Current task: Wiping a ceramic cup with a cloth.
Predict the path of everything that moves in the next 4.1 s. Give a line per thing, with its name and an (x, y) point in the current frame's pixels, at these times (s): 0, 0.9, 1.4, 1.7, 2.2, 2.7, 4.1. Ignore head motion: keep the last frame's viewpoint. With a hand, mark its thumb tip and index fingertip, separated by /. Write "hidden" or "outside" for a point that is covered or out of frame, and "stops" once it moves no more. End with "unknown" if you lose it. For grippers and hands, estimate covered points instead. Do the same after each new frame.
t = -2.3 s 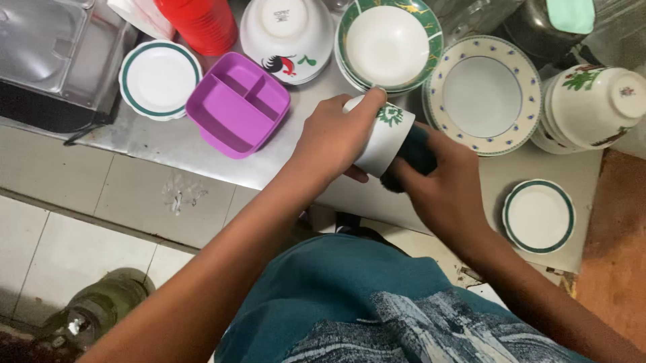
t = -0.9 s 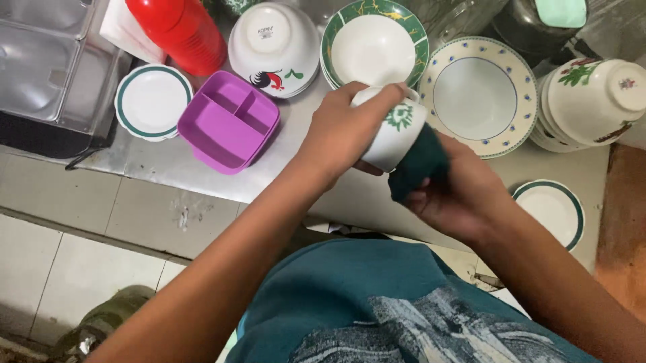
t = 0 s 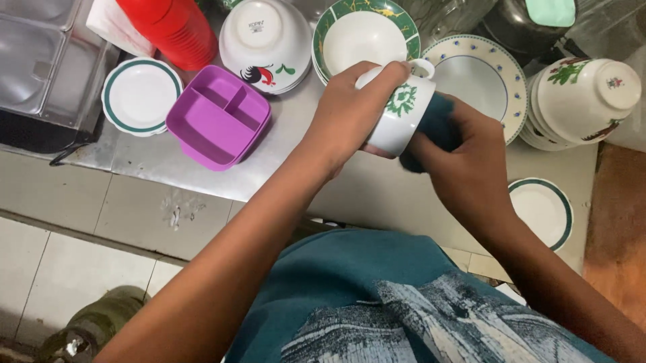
white ceramic cup with green pattern: (397, 111) (383, 90) (395, 70) (403, 92) (415, 89) (416, 104) (430, 72)
dark teal cloth: (432, 129) (481, 81) (466, 101) (453, 113) (477, 119) (463, 137) (438, 149)
left hand: (402, 68)/(403, 76) (412, 92)/(368, 60) (362, 78)/(389, 13) (398, 94)/(426, 36) (397, 87)/(426, 29) (399, 101)/(430, 52) (407, 41)/(416, 15)
right hand: (408, 133)/(407, 107) (509, 97)/(487, 63) (480, 88)/(463, 82) (463, 90)/(448, 90) (467, 88)/(462, 82) (448, 133)/(441, 94) (468, 83)/(430, 78)

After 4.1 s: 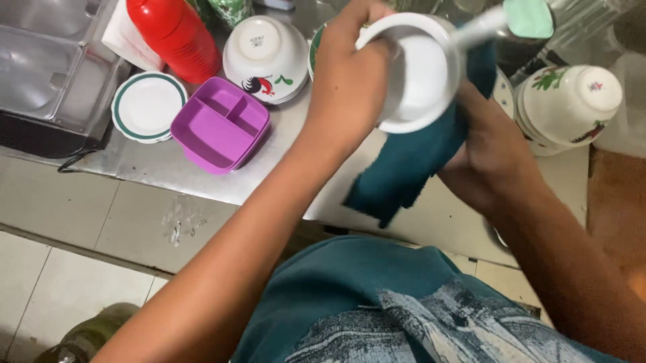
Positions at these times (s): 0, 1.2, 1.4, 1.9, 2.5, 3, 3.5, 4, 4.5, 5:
white ceramic cup with green pattern: (412, 74) (405, 88) (388, 81) (434, 86) (390, 108) (413, 105) (394, 70) (384, 61) (399, 125) (408, 107)
dark teal cloth: (424, 146) (457, 91) (446, 91) (421, 171) (451, 92) (468, 80) (456, 100) (459, 102) (441, 76) (456, 105)
left hand: (389, 45)/(396, 21) (385, 85)/(405, 83) (373, 84)/(388, 91) (422, 87)/(379, 72) (387, 82)/(373, 70) (414, 74)/(424, 68) (401, 70)/(410, 53) (384, 66)/(398, 53) (380, 95)/(379, 80) (399, 74)/(393, 65)
right hand: (448, 82)/(414, 80) (464, 51)/(461, 55) (448, 75)/(451, 61) (451, 100)/(435, 75) (427, 94)/(446, 57) (472, 54)/(464, 60) (479, 56)/(460, 42) (471, 54)/(457, 30) (423, 85)/(422, 62) (447, 51)/(449, 38)

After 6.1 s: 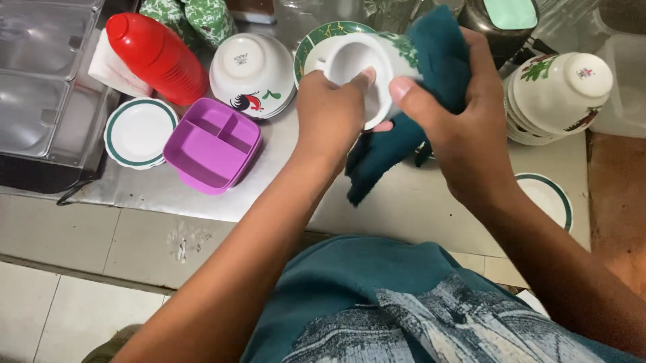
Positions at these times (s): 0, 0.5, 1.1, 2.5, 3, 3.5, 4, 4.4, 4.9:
white ceramic cup with green pattern: (369, 77) (405, 72) (415, 74) (390, 99) (361, 78) (378, 123) (385, 112) (372, 108) (361, 103)
dark teal cloth: (419, 106) (414, 136) (426, 138) (433, 94) (439, 98) (412, 92) (421, 96) (414, 78) (403, 102)
left hand: (370, 67)/(372, 75) (379, 83)/(376, 98) (389, 43)/(407, 67) (366, 39)/(387, 72) (316, 30)/(364, 48) (356, 48)/(379, 70) (356, 33)/(390, 56) (324, 41)/(372, 54) (310, 66)/(358, 65)
right hand: (400, 90)/(423, 42) (432, 81)/(437, 48) (448, 73)/(443, 50) (420, 98)/(429, 70) (456, 65)/(450, 56) (401, 90)/(397, 76) (416, 67)/(402, 51) (403, 64)/(402, 40) (405, 59)/(386, 50)

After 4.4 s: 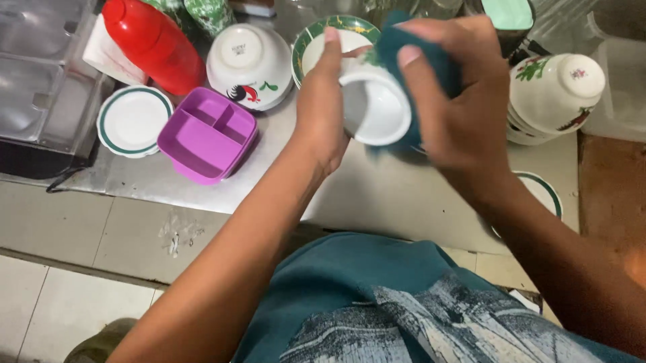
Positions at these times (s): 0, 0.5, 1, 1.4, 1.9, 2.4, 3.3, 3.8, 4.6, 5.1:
white ceramic cup with green pattern: (373, 103) (362, 98) (339, 143) (342, 147) (367, 105) (387, 95) (354, 109) (355, 106) (383, 116) (396, 94)
dark teal cloth: (419, 71) (406, 96) (382, 124) (387, 136) (369, 165) (399, 143) (397, 109) (412, 131) (417, 113) (384, 173)
left hand: (327, 32)/(375, 48) (312, 59)/(360, 60) (304, 105)/(349, 109) (308, 114)/(350, 117) (318, 54)/(355, 50) (352, 71)/(357, 94) (327, 58)/(331, 71) (331, 51)/(330, 69) (385, 11)/(373, 52) outside/(373, 39)
right hand: (409, 56)/(408, 32) (410, 52)/(390, 43) (372, 110)/(372, 86) (380, 111)/(377, 95) (404, 75)/(353, 87) (411, 80)/(407, 68) (382, 105)/(380, 75) (388, 107)/(385, 81) (404, 77)/(400, 56) (432, 44)/(379, 54)

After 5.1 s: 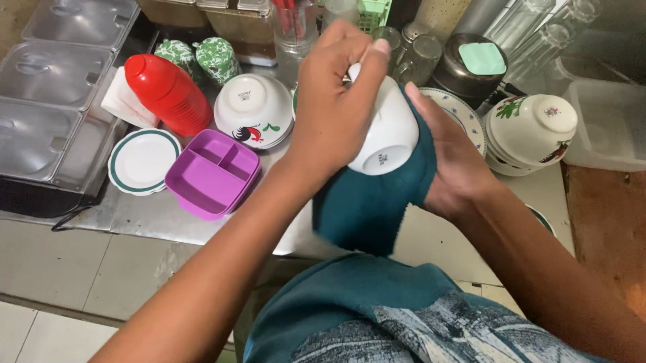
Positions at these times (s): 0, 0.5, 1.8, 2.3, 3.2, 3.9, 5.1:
white ceramic cup with green pattern: (386, 126) (374, 117) (362, 122) (363, 153) (338, 159) (326, 164) (367, 168)
dark teal cloth: (378, 197) (399, 117) (377, 174) (388, 173) (365, 152) (368, 164) (393, 176)
left hand: (383, 49)/(365, 82) (362, 40)/(376, 86) (321, 75)/(354, 108) (330, 102)/(361, 128) (315, 115)/(338, 124) (325, 107)/(321, 134) (377, 109)/(354, 127)
right hand: (414, 86)/(370, 93) (405, 101)/(407, 63) (403, 113)/(391, 90) (385, 131)/(375, 115) (364, 144)/(355, 129) (369, 168)/(360, 132) (386, 179)/(374, 168)

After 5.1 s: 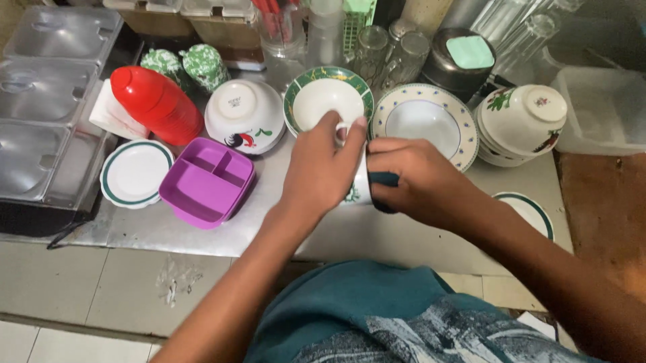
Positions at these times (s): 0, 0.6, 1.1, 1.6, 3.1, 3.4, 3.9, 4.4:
white ceramic cup with green pattern: (356, 179) (320, 220) (351, 185) (352, 173) (362, 174) (354, 170) (331, 159) (337, 169)
dark teal cloth: (382, 187) (366, 239) (380, 216) (376, 213) (384, 184) (378, 176) (381, 175) (362, 186)
left hand: (362, 122)/(341, 139) (326, 170)/(316, 192) (366, 140)/(343, 150) (368, 119)/(345, 138) (347, 167)/(360, 150) (343, 166)/(356, 143) (321, 150)/(335, 142) (328, 147)/(330, 145)
right hand: (375, 191)/(363, 179) (349, 221)/(337, 204) (370, 174)/(357, 178) (374, 164)/(360, 165) (395, 141)/(359, 149) (391, 143)/(360, 144) (382, 156)/(383, 139) (351, 180)/(357, 155)

